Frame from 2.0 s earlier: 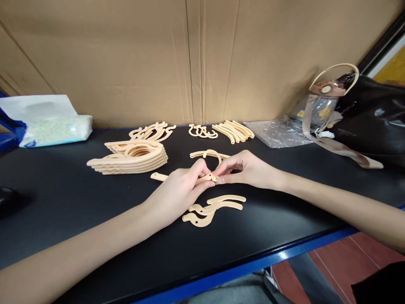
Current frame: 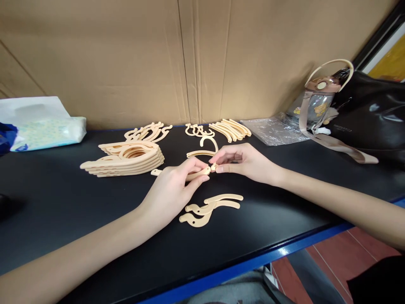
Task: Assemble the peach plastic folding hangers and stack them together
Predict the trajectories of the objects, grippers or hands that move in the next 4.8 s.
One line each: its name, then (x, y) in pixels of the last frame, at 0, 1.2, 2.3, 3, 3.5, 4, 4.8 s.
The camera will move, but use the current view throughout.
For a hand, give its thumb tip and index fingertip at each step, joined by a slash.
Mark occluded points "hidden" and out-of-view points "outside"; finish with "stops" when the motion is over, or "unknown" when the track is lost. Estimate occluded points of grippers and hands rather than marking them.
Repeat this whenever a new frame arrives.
peach plastic hanger hook: (212, 142) (211, 148) (187, 142) (196, 145) (201, 148) (207, 157) (208, 148)
peach curved hanger inner arm: (189, 176) (188, 181) (174, 185) (178, 189) (180, 195) (178, 200) (185, 193)
peach curved hanger inner arm: (204, 153) (204, 153) (217, 157) (218, 166) (221, 175) (222, 179) (225, 175)
left hand: (210, 175)/(209, 173) (210, 178)/(209, 178) (198, 164)/(200, 163) (201, 163)/(200, 179) (207, 170)/(211, 175) (208, 174)/(216, 182) (212, 176)/(216, 176)
right hand: (214, 173)/(210, 166) (209, 179)/(207, 170) (227, 153)/(236, 159) (221, 173)/(220, 174) (226, 183)/(214, 179) (227, 186)/(214, 181) (225, 186)/(221, 183)

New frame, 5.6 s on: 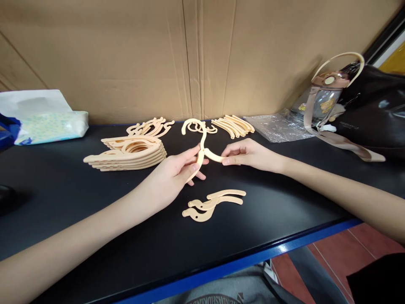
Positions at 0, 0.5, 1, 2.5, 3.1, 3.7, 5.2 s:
peach plastic hanger hook: (199, 125) (221, 135) (227, 135) stops
peach curved hanger inner arm: (198, 165) (207, 158) (217, 163) (222, 164) stops
peach curved hanger inner arm: (220, 159) (241, 145) (248, 151) (260, 152) stops
peach notched hanger end piece: (215, 197) (215, 197) (215, 197) (214, 189) (204, 171) (198, 173) (195, 176)
left hand: (206, 164)/(210, 151) (201, 165)/(201, 166) (204, 168)/(208, 165) (201, 190)/(211, 189) (202, 162)/(203, 167) (200, 157)/(206, 167) (201, 155)/(203, 168)
right hand: (222, 164)/(224, 166) (240, 146)/(250, 149) (247, 153)/(264, 153) (232, 186)/(237, 188) (217, 195)/(233, 199) (219, 205)/(237, 207) (221, 204)/(214, 216)

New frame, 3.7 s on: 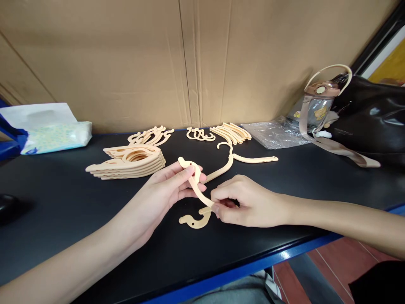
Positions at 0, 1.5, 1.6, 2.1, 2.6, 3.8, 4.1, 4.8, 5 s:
peach curved hanger inner arm: (220, 171) (220, 171) (220, 171) (213, 175) (210, 179) (210, 180) (209, 181) (213, 180) (219, 189)
peach curved hanger inner arm: (255, 160) (255, 160) (255, 160) (266, 160) (260, 160) (256, 160) (256, 160) (257, 158) (244, 164)
peach notched hanger end piece: (195, 182) (192, 184) (184, 178) (183, 176) (188, 183) (190, 185) (190, 186) (188, 190) (197, 199)
left hand: (197, 166)/(203, 176) (198, 165)/(200, 177) (192, 161)/(195, 171) (189, 177)/(173, 192) (204, 191)/(180, 197) (200, 189)/(183, 198) (197, 189)/(181, 196) (192, 189)/(186, 192) (194, 199)/(193, 205)
right hand: (216, 213)/(233, 215) (217, 212)/(211, 224) (219, 207)/(212, 219) (222, 173)/(218, 171) (217, 179)/(215, 179) (214, 182)/(214, 183) (215, 183)/(214, 182) (218, 185)/(220, 179) (229, 191)/(229, 179)

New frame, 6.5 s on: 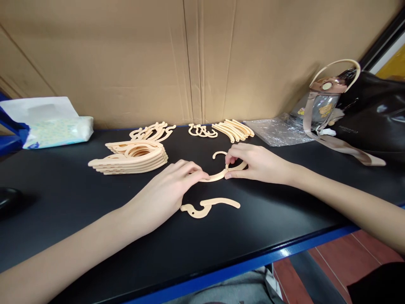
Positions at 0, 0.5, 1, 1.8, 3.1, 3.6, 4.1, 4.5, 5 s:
peach plastic hanger hook: (220, 153) (213, 160) (209, 163) (200, 164) stops
peach curved hanger inner arm: (213, 177) (197, 159) (194, 158) (187, 162) stops
peach curved hanger inner arm: (240, 167) (222, 181) (207, 182) (223, 189) (221, 186) (219, 187) (220, 186) (220, 183) (218, 182)
peach notched hanger end piece: (200, 164) (203, 155) (203, 156) (200, 160) (199, 157) (200, 159) (201, 158) (201, 158) (198, 156)
peach notched hanger end piece: (208, 206) (208, 206) (208, 206) (250, 205) (257, 185) (255, 186) (256, 185) (252, 175) (243, 175)
left hand: (184, 182)/(208, 181) (201, 180)/(206, 169) (203, 183)/(199, 181) (227, 196)/(227, 185) (233, 190)/(239, 186) (233, 191)/(233, 191) (233, 189)/(232, 190) (232, 187)/(234, 183) (233, 185)/(235, 176)
right hand: (225, 176)/(231, 168) (226, 190)/(208, 187) (222, 209)/(218, 198) (246, 218)/(254, 214) (250, 196)/(251, 194) (247, 199)/(250, 196) (247, 198)/(249, 195) (249, 189)/(246, 190) (248, 181)/(240, 189)

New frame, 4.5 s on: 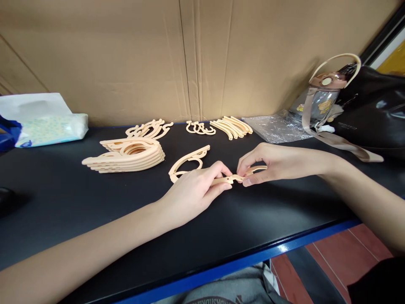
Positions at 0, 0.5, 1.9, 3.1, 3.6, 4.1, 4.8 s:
peach curved hanger inner arm: (184, 158) (183, 157) (182, 156) (182, 156) (176, 154) stops
peach notched hanger end piece: (197, 155) (195, 154) (192, 151) (194, 151) (184, 149) stops
peach notched hanger end piece: (249, 172) (240, 172) (243, 181) (242, 182) (244, 181) (245, 185) (249, 179)
left hand: (229, 184)/(231, 180) (230, 183)/(233, 174) (230, 187)/(233, 185) (231, 187)/(236, 181) (231, 187)/(236, 182) (231, 188)/(234, 188) (233, 191)/(232, 188)
right hand: (246, 186)/(243, 188) (245, 178)/(238, 186) (246, 189)/(243, 194) (244, 188)/(261, 190) (247, 186)/(264, 185) (246, 201)/(263, 195) (244, 198)/(245, 193)

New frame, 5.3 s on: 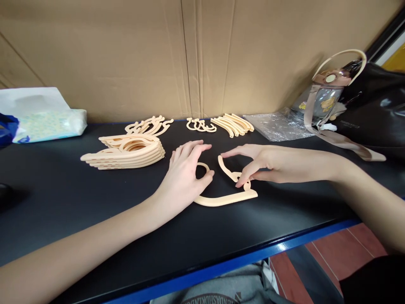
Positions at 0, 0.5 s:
peach notched hanger end piece: (235, 176) (236, 184)
right hand: (250, 177)/(243, 194) (244, 196)/(235, 197)

